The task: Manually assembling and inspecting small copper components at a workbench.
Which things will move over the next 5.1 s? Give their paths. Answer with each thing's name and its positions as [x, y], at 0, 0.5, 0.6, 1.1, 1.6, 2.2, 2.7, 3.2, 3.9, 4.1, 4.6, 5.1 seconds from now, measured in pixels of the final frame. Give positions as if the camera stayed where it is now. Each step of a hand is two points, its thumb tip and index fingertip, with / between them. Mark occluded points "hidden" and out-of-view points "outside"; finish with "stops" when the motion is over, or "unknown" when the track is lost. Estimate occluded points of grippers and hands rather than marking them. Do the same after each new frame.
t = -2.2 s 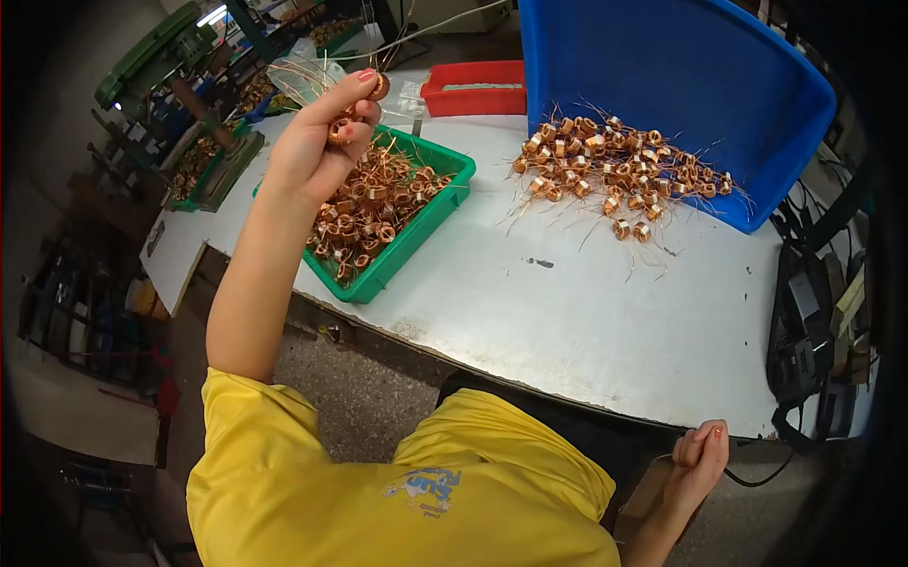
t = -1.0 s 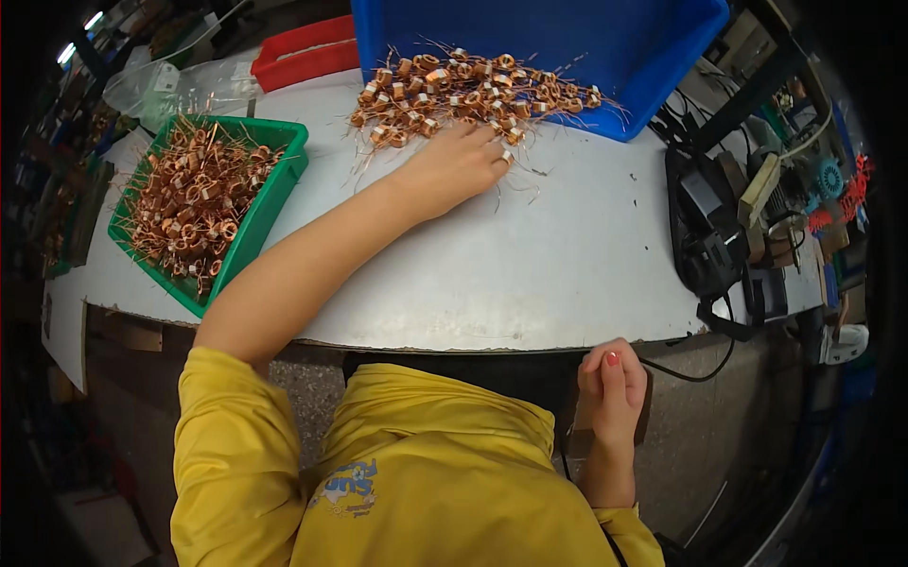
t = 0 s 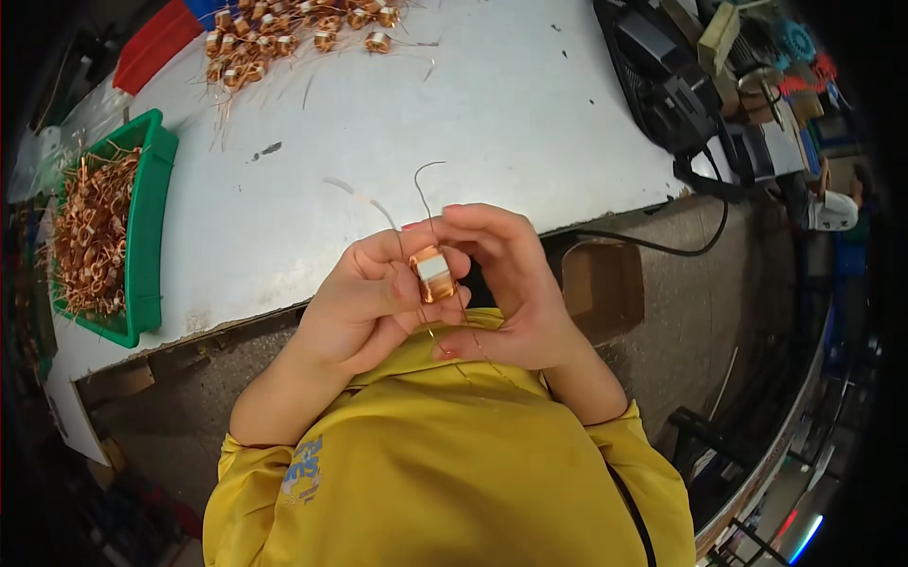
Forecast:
copper coil with wire leads: [433, 274] [458, 314] [461, 317] [479, 314] [476, 321] [493, 353] [425, 380] [415, 372] [355, 258] [376, 269] [381, 281] [402, 296]
copper coil with wire leads: [377, 43] [377, 43] [377, 43] [377, 43] [377, 43] [377, 43] [377, 43] [377, 43] [480, 242] [475, 257] [464, 291] [463, 330]
left hand: [410, 281]/[430, 226] [436, 331]/[457, 297] [440, 328]/[457, 299] [466, 333]/[483, 291] [464, 331]/[473, 297] [497, 369]/[490, 345] [434, 411]/[415, 371] [465, 373]/[457, 377] [421, 236]/[438, 219] [433, 266]/[456, 239] [435, 309]/[439, 256] [443, 341]/[456, 277]
right hand: [440, 332]/[463, 213] [468, 383]/[523, 188] [474, 385]/[537, 191] [474, 385]/[482, 211] [479, 361]/[508, 183] [490, 319]/[440, 298] [754, 248]/[746, 246] [395, 53]/[394, 35] [453, 255]/[479, 164] [458, 271]/[456, 202] [468, 335]/[480, 231] [453, 367]/[476, 234]

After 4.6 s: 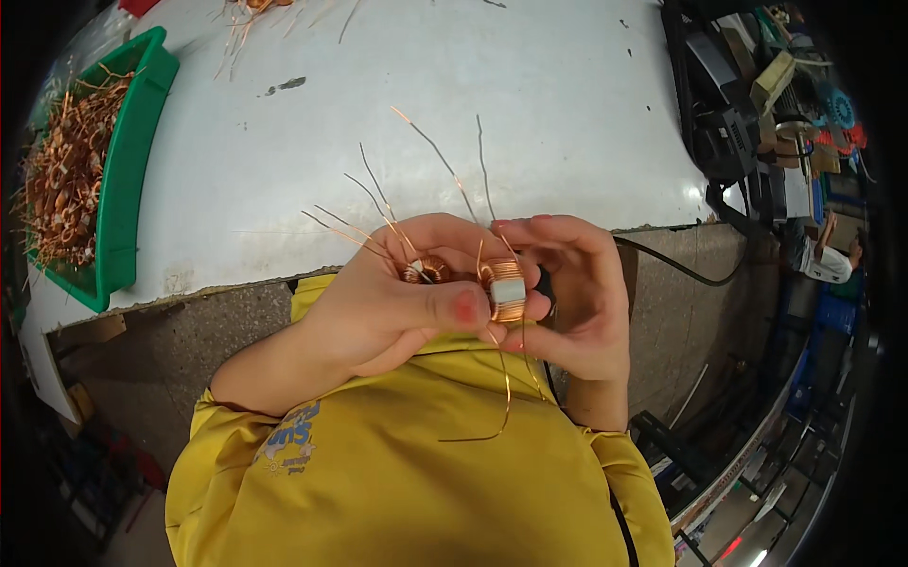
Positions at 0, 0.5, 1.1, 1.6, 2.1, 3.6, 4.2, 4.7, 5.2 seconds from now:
copper coil with wire leads: [426, 272] [437, 289] [454, 303] [458, 301] [467, 299] [432, 333] hidden hidden hidden
copper coil with wire leads: [505, 289] [494, 330] [531, 333] [530, 332] [531, 326] [469, 335] hidden hidden hidden
left hand: [483, 312]/[492, 249] [480, 345]/[497, 271] [516, 360]/[523, 295] [515, 358]/[524, 308] [520, 350]/[525, 307] [451, 417]/[513, 308] [459, 282]/[475, 289] [365, 174]/[373, 210] [363, 150]/[372, 150]
right hand: [500, 337]/[536, 226] [477, 369]/[539, 230] [528, 373]/[603, 248] [485, 391]/[538, 228] [532, 395]/[606, 231] [755, 312]/[734, 314] outside outside [493, 160]/[524, 126]

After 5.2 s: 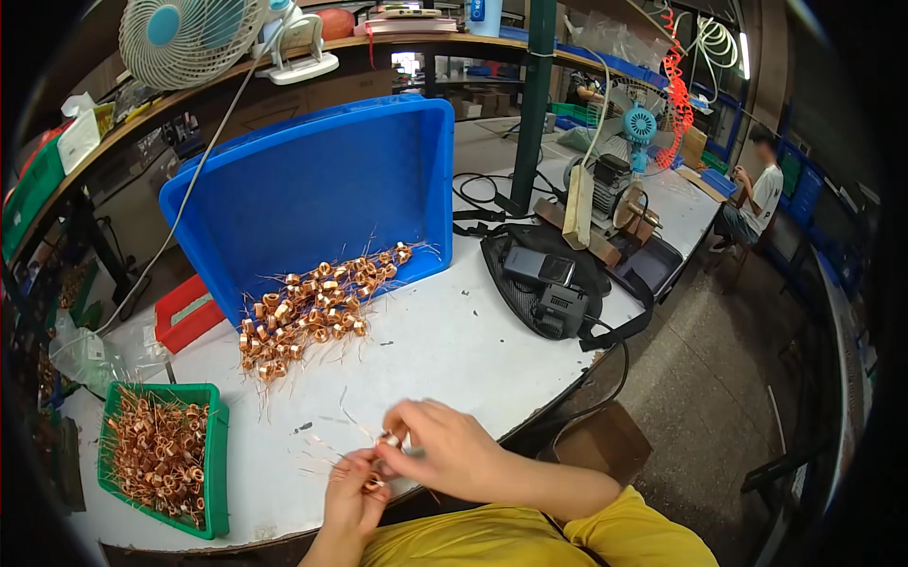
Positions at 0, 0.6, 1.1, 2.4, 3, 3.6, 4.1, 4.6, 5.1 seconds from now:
copper coil with wire leads: hidden hidden [395, 487] [418, 502] [416, 510] [428, 534] [400, 527] [331, 479] [346, 484]
copper coil with wire leads: hidden hidden hidden [430, 503] [434, 507] [449, 535] [414, 524] hidden hidden
copper coil with wire leads: [389, 442] [416, 477] [424, 486] [462, 499] [471, 517] [480, 535] [426, 522] [348, 468] [364, 480]
left hand: [352, 454]/[357, 453] [408, 488]/[395, 468] [411, 488]/[422, 475] [455, 512]/[450, 488] [467, 510]/[457, 496] [459, 545]/[443, 523] [439, 533]/[447, 508] [337, 447]/[350, 456] [355, 446]/[347, 478]
right hand: [395, 442]/[400, 425] [449, 458]/[445, 442] [438, 514]/[421, 449] [469, 532]/[448, 449] [439, 503]/[430, 479] [588, 423]/[570, 428] [567, 412]/[553, 432] [484, 439]/[478, 453] [310, 337]/[309, 330]

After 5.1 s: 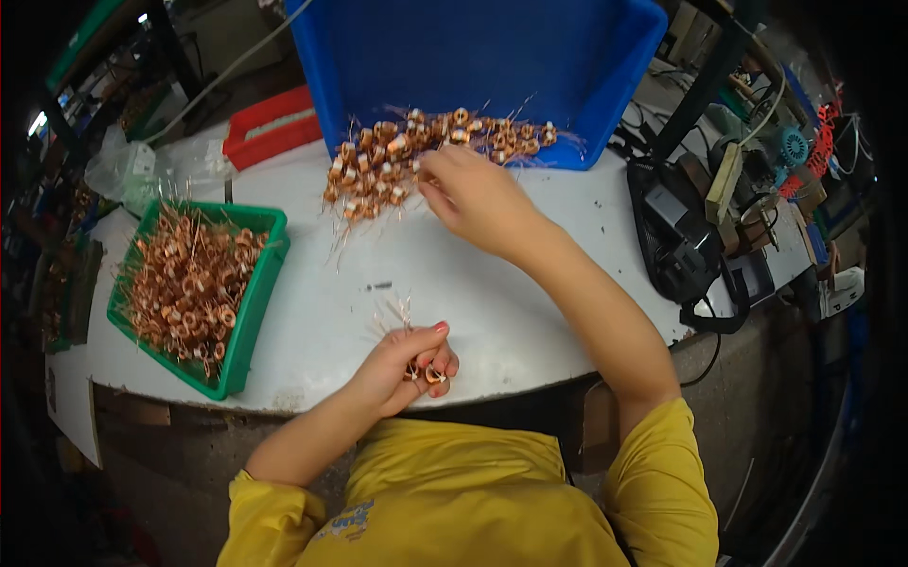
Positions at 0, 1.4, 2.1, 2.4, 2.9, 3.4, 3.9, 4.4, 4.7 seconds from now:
copper coil with wire leads: [436, 373] [479, 394] [489, 410] [490, 426] [506, 433] [509, 439] [512, 438] [503, 455] [497, 457]
copper coil with wire leads: hidden [507, 365] [506, 382] [510, 402] [533, 410] [536, 416] [536, 412] [539, 465] [529, 477]
left hand: [439, 329]/[418, 365] [480, 359]/[492, 347] [495, 386]/[514, 356] [497, 400]/[520, 381] [526, 405]/[535, 381] [523, 419]/[534, 397] [535, 424]/[537, 400] [532, 481]/[539, 461] [526, 492]/[529, 465]
right hand: [433, 185]/[434, 178] [519, 382]/[529, 350] [517, 415]/[538, 339] [509, 439]/[534, 340] [536, 438]/[581, 348] [523, 460]/[536, 348] [536, 429]/[543, 343] [539, 444]/[527, 449] [588, 432]/[575, 441]

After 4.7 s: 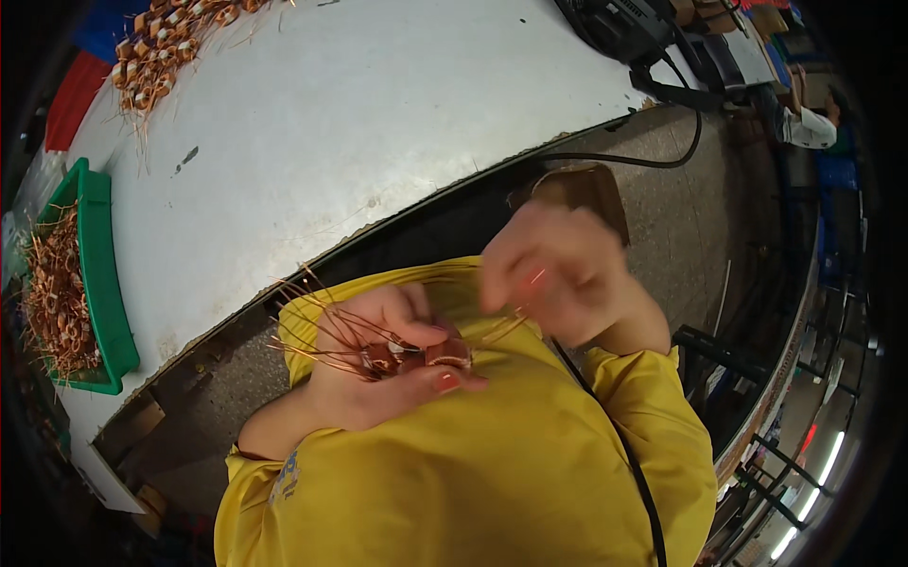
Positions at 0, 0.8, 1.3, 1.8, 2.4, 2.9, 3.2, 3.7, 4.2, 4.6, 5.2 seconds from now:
copper coil with wire leads: [390, 334] [365, 353] [279, 250] hidden hidden hidden hidden hidden hidden hidden hidden
copper coil with wire leads: [448, 356] [389, 302] [278, 193] [239, 164] hidden [189, 128] [185, 126] hidden hidden hidden hidden
left hand: [453, 377]/[440, 339] [383, 315]/[380, 276] [272, 210]/[274, 178] [235, 180]/[245, 155] unknown
right hand: [521, 271]/[503, 289] [506, 247]/[500, 218] [508, 219]/[497, 210] [482, 208]/[472, 211] [469, 198]/[456, 200] [464, 214]/[455, 222] [463, 229]/[450, 232] [467, 235]/[452, 234] [455, 247]/[440, 246] [465, 257]/[450, 255] [461, 256]/[448, 254]

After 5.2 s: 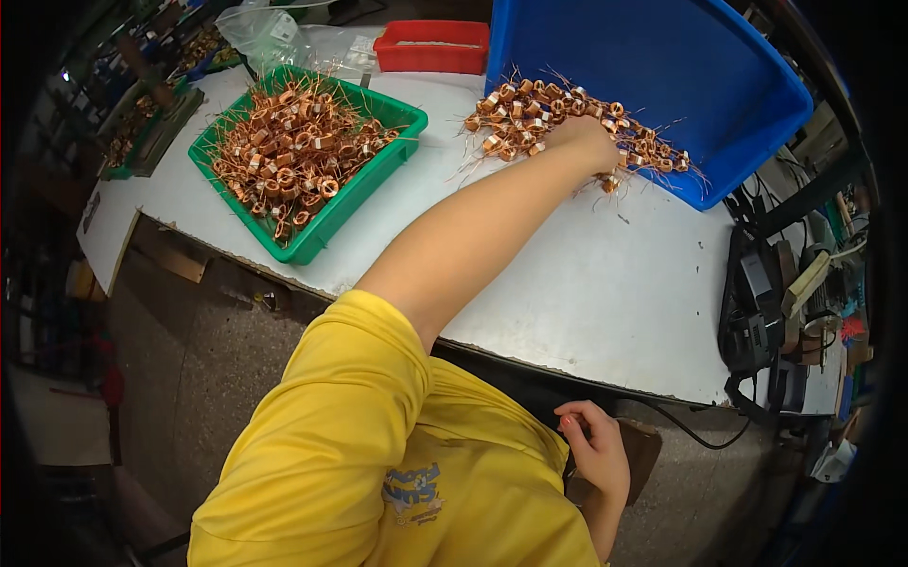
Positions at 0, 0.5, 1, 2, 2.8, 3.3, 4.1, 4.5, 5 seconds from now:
copper coil with wire leads: hidden [554, 175] [569, 362] [582, 399] [587, 410] [583, 455] [530, 426] [512, 389] [544, 336]
copper coil with wire leads: hidden hidden hidden hidden hidden hidden hidden [615, 130] [602, 331]
left hand: [593, 154]/[586, 153] [563, 184]/[550, 173] [560, 353]/[566, 344] [569, 404]/[580, 384] [578, 424]/[582, 401] [566, 472]/[571, 443] [540, 458]/[555, 447] [547, 403]/[545, 410] [581, 332]/[586, 313]
right hand: [569, 422]/[563, 415] [565, 424]/[560, 414] [558, 392]/[605, 337] [556, 435]/[623, 355] [590, 425]/[613, 354] [614, 437]/[590, 426] [648, 262]/[644, 259] [601, 156]/[604, 141] [603, 349]/[617, 328]

